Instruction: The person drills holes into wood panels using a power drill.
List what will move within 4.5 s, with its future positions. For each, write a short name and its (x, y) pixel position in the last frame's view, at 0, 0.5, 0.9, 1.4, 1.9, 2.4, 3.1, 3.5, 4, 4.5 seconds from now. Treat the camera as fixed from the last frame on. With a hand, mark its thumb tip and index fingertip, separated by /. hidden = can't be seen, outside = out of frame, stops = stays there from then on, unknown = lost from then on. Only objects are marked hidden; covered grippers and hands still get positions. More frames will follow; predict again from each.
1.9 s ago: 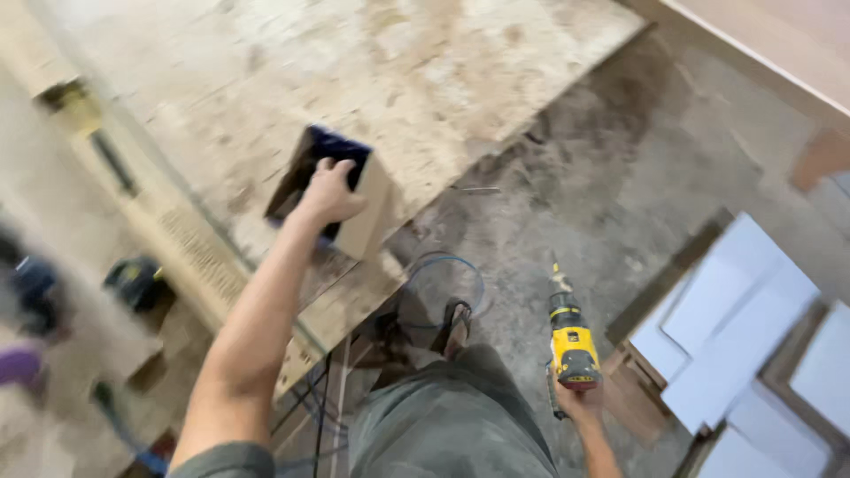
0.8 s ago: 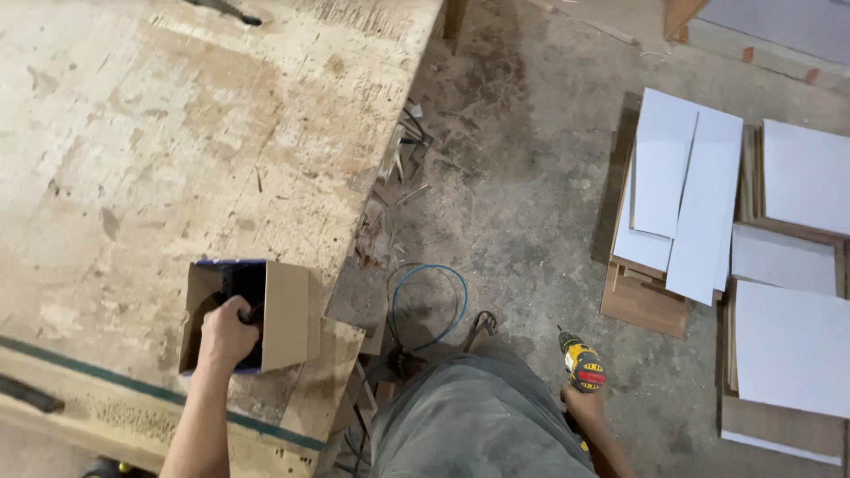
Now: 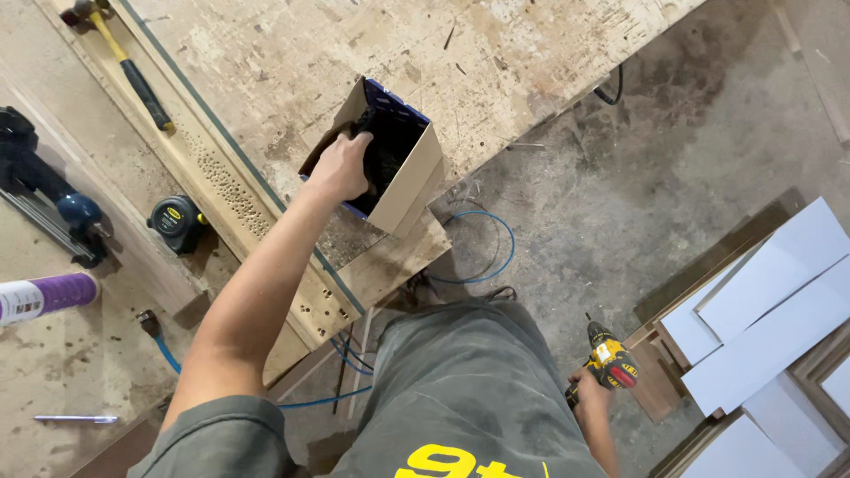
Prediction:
yellow and black cordless drill: (608, 360) (599, 365) (603, 355) (607, 346) (613, 340) (622, 341) (812, 291) outside outside outside
handful of black screws: (359, 135) (371, 163) (376, 158) (351, 143) (342, 151) (365, 155) (702, 187) outside outside outside
left hand: (374, 191)/(369, 149) (355, 175)/(370, 171) (348, 167)/(360, 162) (354, 148)/(354, 127) (327, 150)/(343, 134) (353, 118)/(364, 134) (720, 173)/(727, 183) outside outside outside
right hand: (572, 377)/(581, 373) (567, 384)/(572, 383) (573, 376)/(573, 376) (575, 367)/(580, 363) (582, 361)/(585, 357) (592, 357)/(596, 357) (779, 293)/(771, 307) outside outside outside

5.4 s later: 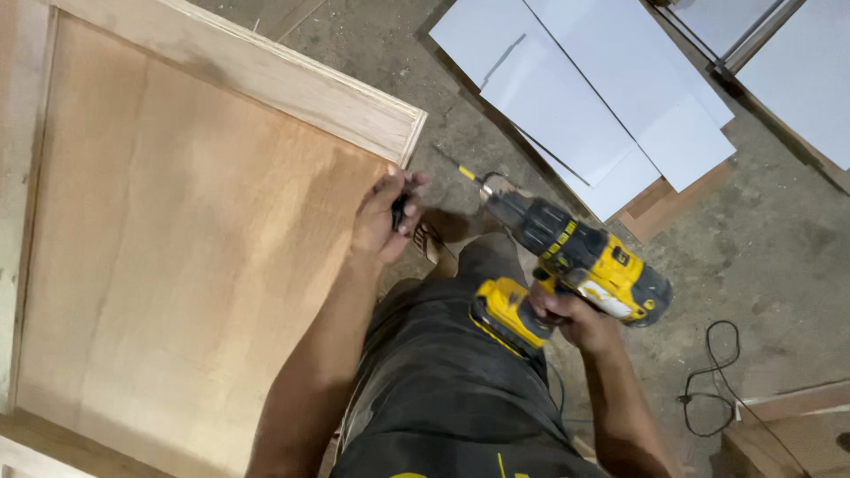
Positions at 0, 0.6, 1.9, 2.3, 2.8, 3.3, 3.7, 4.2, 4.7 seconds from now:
yellow and black cordless drill: (584, 266) (596, 266) (576, 223) (569, 220) (566, 217) (556, 213) (552, 211) (540, 203) (533, 197)
handful of black screws: (400, 210) (440, 204) (446, 182) (447, 181) (447, 179) (367, 191) (377, 181) stops
single black screw: (467, 191) (452, 179) (434, 144) (432, 142) (430, 143) (429, 148) (427, 150) (424, 142) hidden
left hand: (399, 164)/(413, 178) (436, 163)/(445, 180) (449, 138)/(457, 159) (448, 140)/(454, 152) (445, 140)/(453, 150) (382, 169)/(391, 172) (388, 148)/(392, 162) stops
right hand: (540, 288)/(536, 299) (562, 284)/(552, 301) (569, 256)/(560, 257) (567, 255)/(549, 249) (562, 255)/(541, 243) (556, 253)/(530, 239) (549, 251)/(528, 237) (535, 241)/(521, 233) (535, 229)/(532, 233)

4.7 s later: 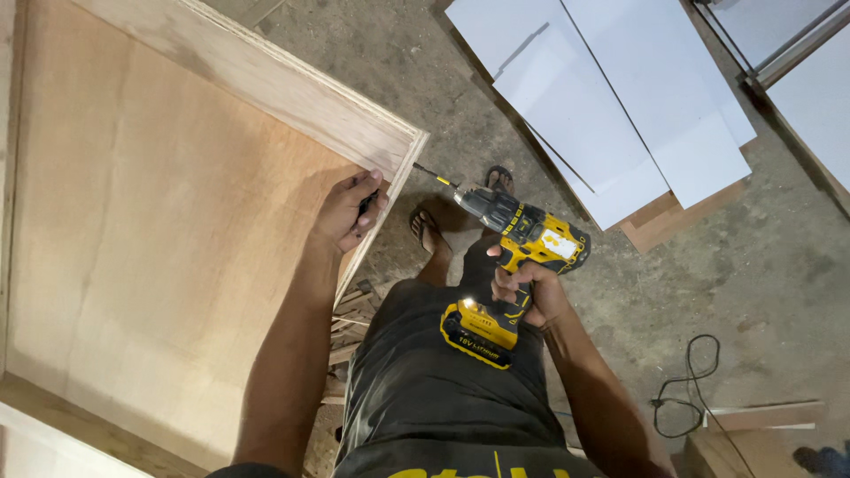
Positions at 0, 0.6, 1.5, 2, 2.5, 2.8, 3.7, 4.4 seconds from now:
yellow and black cordless drill: (527, 236) (636, 228) (672, 222) (656, 235) (595, 236) (576, 240) (563, 238) (552, 220)
handful of black screws: (367, 203) (431, 203) (447, 210) (444, 194) (460, 191) (450, 190) (449, 189) (376, 207)
single black screw: hidden hidden (472, 173) (480, 198) (454, 157) (438, 151) (437, 148) (434, 143)
left hand: (379, 172)/(383, 186) (423, 167)/(449, 168) (462, 171)/(481, 181) (483, 196)/(477, 210) (469, 155)/(474, 163) (456, 155)/(463, 161) (454, 155)/(460, 155) (383, 175)/(387, 187)
right hand: (525, 271)/(523, 273) (633, 285)/(596, 257) (667, 289)/(617, 245) (661, 298)/(612, 259) (591, 281)/(565, 270) (572, 282)/(561, 279) (557, 284)/(536, 262) (550, 261)/(537, 257)

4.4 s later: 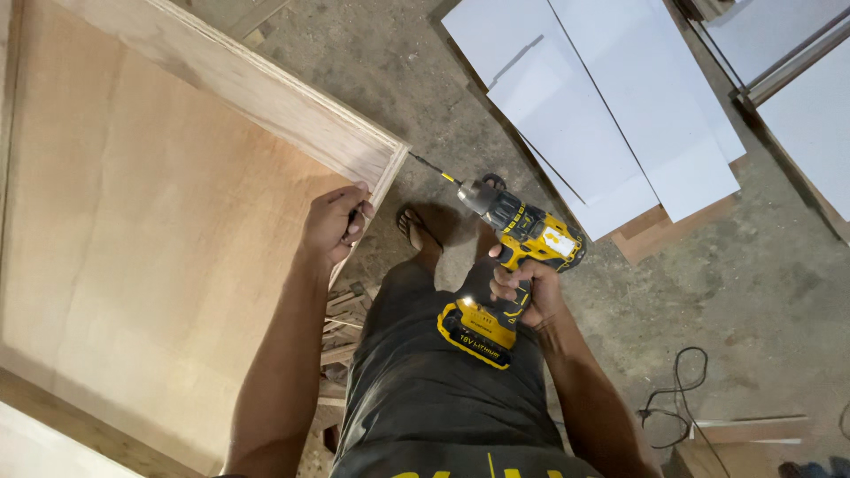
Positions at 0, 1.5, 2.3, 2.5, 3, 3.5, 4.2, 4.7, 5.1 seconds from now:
yellow and black cordless drill: (526, 235) (563, 180) (364, 74) (380, 130) (427, 291) (352, 151) (393, 150) (345, 130) (284, 177)
large plywood box frame: (159, 232) (159, 232) (155, 319) (165, 336) (174, 350) (188, 317) (218, 327) (229, 321) (217, 342)
handful of black screws: (353, 216) (343, 287) hidden hidden hidden hidden hidden hidden hidden
left hand: (362, 185)/(365, 197) (344, 259)/(350, 264) (291, 344)/(302, 350) (291, 363)/(301, 365) (269, 442)/(266, 458) (260, 446)/(262, 454) (292, 476)/outside (316, 466)/(337, 463) outside
right hand: (523, 275)/(511, 270) (533, 205)/(530, 207) (327, 112)/(365, 78) (344, 168)/(380, 133) (412, 318)/(421, 280) (334, 185)/(346, 158) (382, 191)/(405, 182) (339, 175)/(347, 159) (281, 207)/(296, 199)

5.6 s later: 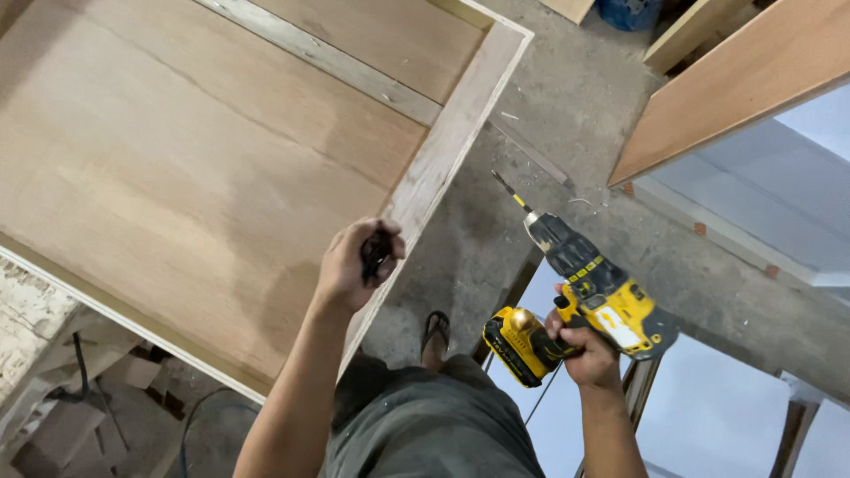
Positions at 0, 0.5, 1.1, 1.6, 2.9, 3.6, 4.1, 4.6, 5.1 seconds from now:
yellow and black cordless drill: (598, 300) (641, 312) (645, 240) (627, 158) (618, 145) (607, 127) (609, 111) (633, 151) (607, 222)
handful of black screws: (376, 252) (461, 193) (516, 109) (542, 102) (452, 72) (455, 88) (456, 85) (501, 106) (482, 134)
single black screw: hidden (497, 199) (539, 134) (535, 74) (510, 100) (515, 83) hidden hidden hidden
left hand: (372, 220)/(389, 228) (498, 209)/(495, 199) (539, 136)/(534, 131) (546, 73)/(550, 86) (470, 69)/(459, 69) (467, 88)/(468, 88) (465, 88)/(468, 86) (508, 86)/(508, 87) (494, 106)/(494, 117)
right hand: (563, 334)/(556, 289) (620, 362)/(589, 314) (634, 279)/(603, 251) (618, 182)/(603, 176) (614, 171)/(596, 163) (598, 148)/(585, 145) (598, 131)/(592, 132) (629, 179)/(616, 173) (591, 260)/(568, 230)

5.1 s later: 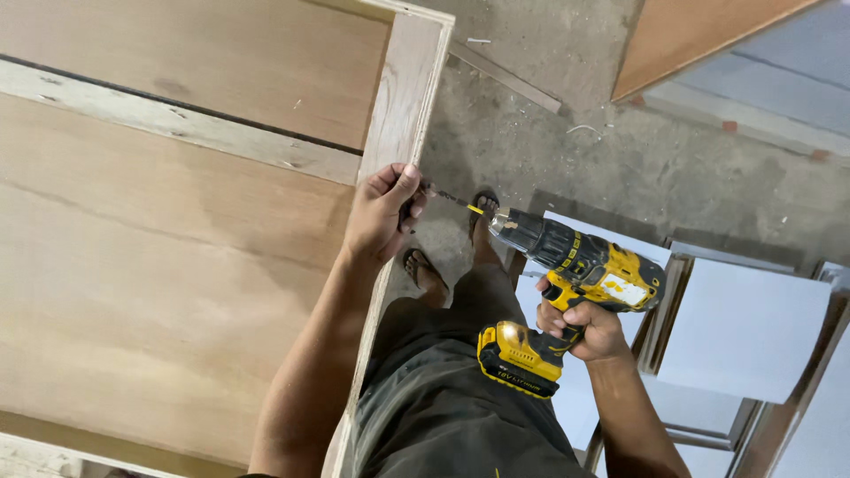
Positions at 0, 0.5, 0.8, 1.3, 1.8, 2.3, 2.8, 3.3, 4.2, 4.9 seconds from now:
yellow and black cordless drill: (584, 272) (576, 287) (581, 275) (565, 244) (564, 238) (550, 234) (540, 233) (552, 243) (593, 405) (587, 428)
handful of black screws: (406, 210) (428, 224) (451, 229) (443, 228) (441, 231) (411, 287) (357, 295) (374, 304) (436, 351) (441, 385)
left hand: (412, 169)/(417, 180) (440, 186)/(442, 201) (453, 195)/(454, 209) (440, 193)/(449, 198) (437, 195)/(446, 198) (410, 258)/(422, 258) (353, 267)/(361, 259) (371, 266)/(381, 263) (426, 309)/(431, 312) (431, 351)/(434, 350)
right hand: (569, 324)/(538, 288) (563, 335)/(534, 305) (573, 322)/(538, 291) (564, 282)/(552, 277) (562, 280)/(556, 274) (548, 277)/(536, 268) (536, 275)/(523, 266) (543, 288)/(523, 266) (577, 452)/(549, 409) (572, 476)/(545, 434)

